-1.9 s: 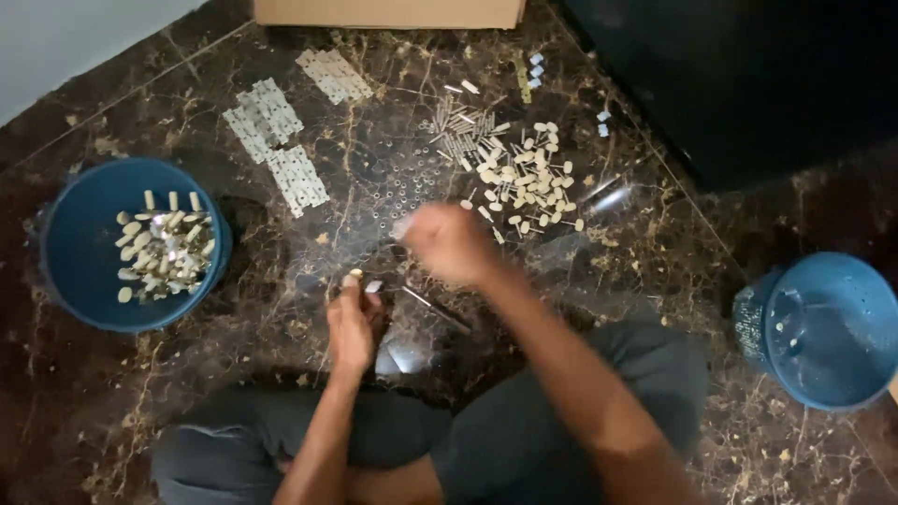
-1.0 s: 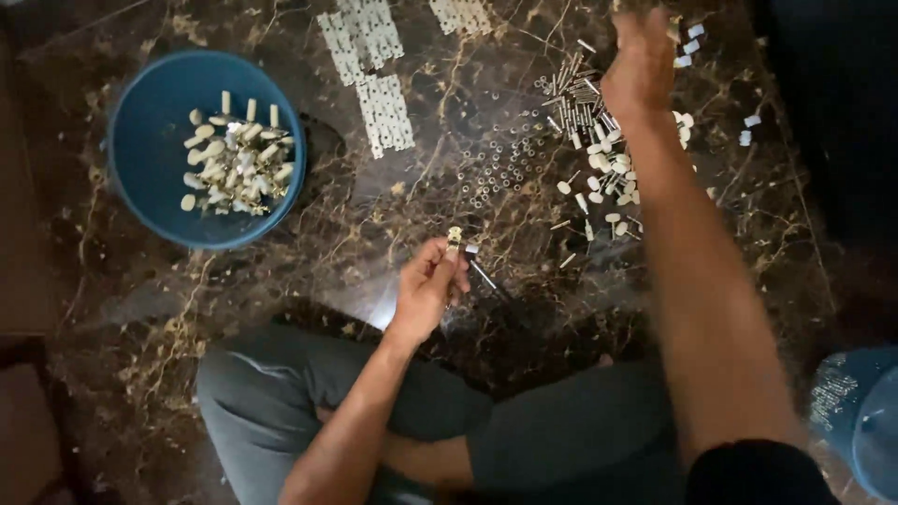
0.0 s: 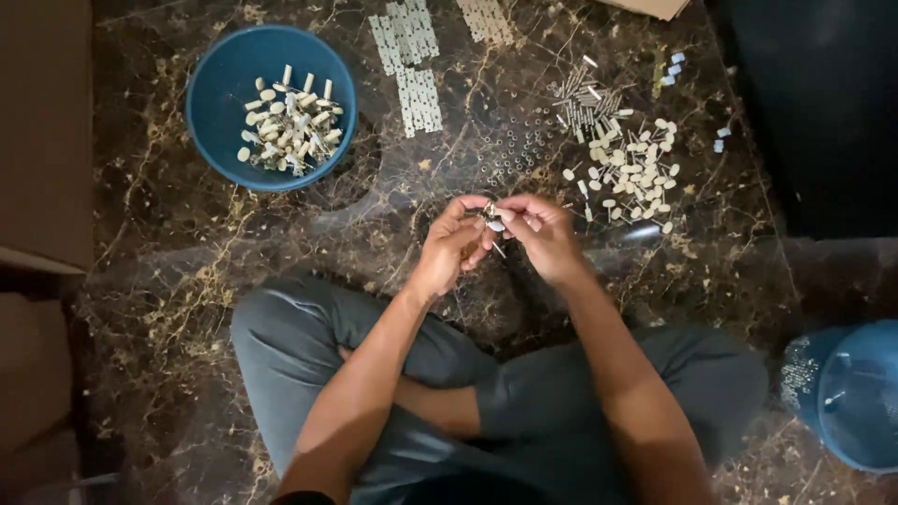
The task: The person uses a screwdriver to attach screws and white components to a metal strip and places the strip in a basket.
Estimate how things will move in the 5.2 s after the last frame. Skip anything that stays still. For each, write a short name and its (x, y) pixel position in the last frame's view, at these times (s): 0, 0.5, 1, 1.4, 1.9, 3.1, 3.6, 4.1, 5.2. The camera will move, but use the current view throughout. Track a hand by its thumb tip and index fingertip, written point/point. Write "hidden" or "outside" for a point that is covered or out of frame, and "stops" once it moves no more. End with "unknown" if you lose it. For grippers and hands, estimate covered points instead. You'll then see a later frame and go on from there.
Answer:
left hand: (480, 220)/(486, 200) (480, 222)/(488, 204) (481, 227)/(495, 219) (485, 228)/(501, 219) (472, 221)/(484, 207) (492, 233)/(498, 226) (490, 232)/(497, 225) (486, 233)/(489, 211) (487, 235)/(495, 212)
right hand: (503, 214)/(497, 204) (500, 214)/(499, 204) (498, 214)/(498, 204) (498, 216)/(497, 208) (575, 173)/(578, 155) (711, 172)/(710, 168) (700, 164)/(690, 165) (701, 168)/(690, 166) (539, 220)/(539, 214)

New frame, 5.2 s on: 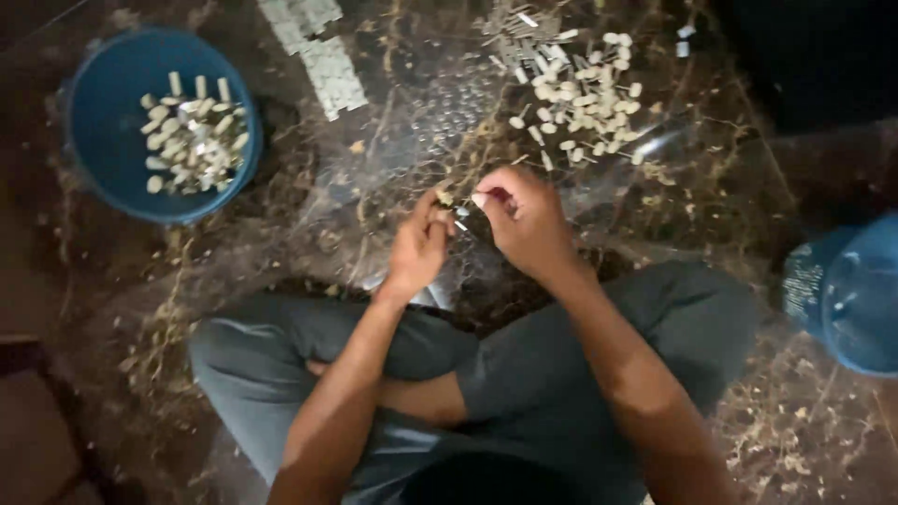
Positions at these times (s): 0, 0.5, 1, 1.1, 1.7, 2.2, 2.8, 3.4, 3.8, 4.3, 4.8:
metal strip with cream and brass fittings: (443, 202) (440, 201) (438, 200) (438, 200) (447, 208) (445, 206) (432, 199) (407, 189) (412, 189) stops
black-handled screwdriver: (480, 244) (480, 244) (480, 244) (480, 244) (480, 244) (480, 244) (480, 244) (467, 207) (458, 185) (458, 193) (458, 196)
tiny screw: (473, 196) (442, 207) (440, 206) (440, 206) (446, 203) (442, 203) hidden hidden hidden hidden hidden
left hand: (437, 216)/(441, 188) (434, 215)/(440, 190) (436, 217)/(440, 191) (437, 219)/(441, 193) (442, 218)/(453, 198) (441, 222)/(455, 206) (428, 217)/(443, 199) (402, 207)/(414, 190) (408, 203)/(416, 187) (411, 201)/(418, 185) (415, 201)/(423, 185)
right hand: (477, 195)/(477, 188) (449, 207)/(443, 202) (450, 203)/(442, 202) (451, 206)/(443, 202) (450, 205)/(449, 196) (450, 204)/(446, 199) (484, 176)/(474, 177) (471, 225)/(467, 208) (468, 206)/(445, 191) (471, 213)/(452, 199) (469, 213)/(447, 199)

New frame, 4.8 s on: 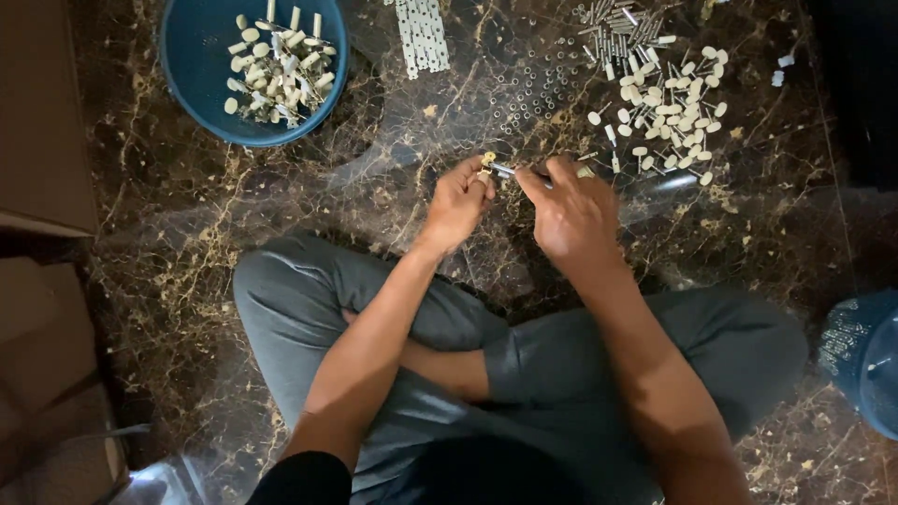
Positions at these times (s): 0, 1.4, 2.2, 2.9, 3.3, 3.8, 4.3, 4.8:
metal strip with cream and brass fittings: (487, 164) (464, 152) stops
black-handled screwdriver: (530, 177) (515, 189) (509, 179) (508, 182) (501, 186) (502, 181) (503, 186) (504, 188)
left hand: (483, 174)/(493, 161) (468, 175)/(449, 143) (468, 178)/(453, 143) (467, 178)/(453, 141) stops
right hand: (541, 195)/(522, 177) (512, 195)/(517, 178) (512, 195)/(505, 176) (518, 186)/(509, 174) (508, 196)/(501, 179) (502, 198)/(501, 184) (491, 209)/(509, 182) (498, 205)/(510, 186)

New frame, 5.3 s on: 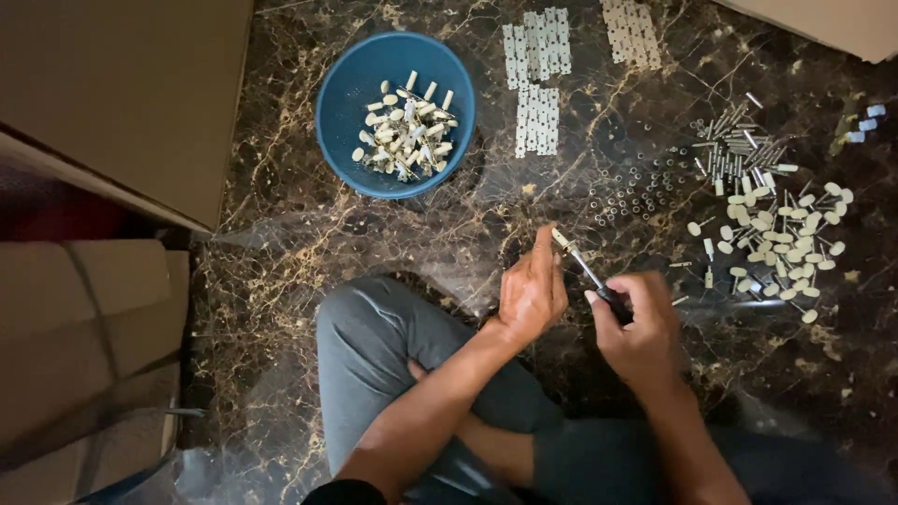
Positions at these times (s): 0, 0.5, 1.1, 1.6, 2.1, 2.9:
right hand: (589, 294)/(611, 283) (588, 295)/(607, 279) (604, 286)/(605, 276) (582, 297)/(607, 273) (583, 296)/(596, 276) (590, 291)/(592, 276)

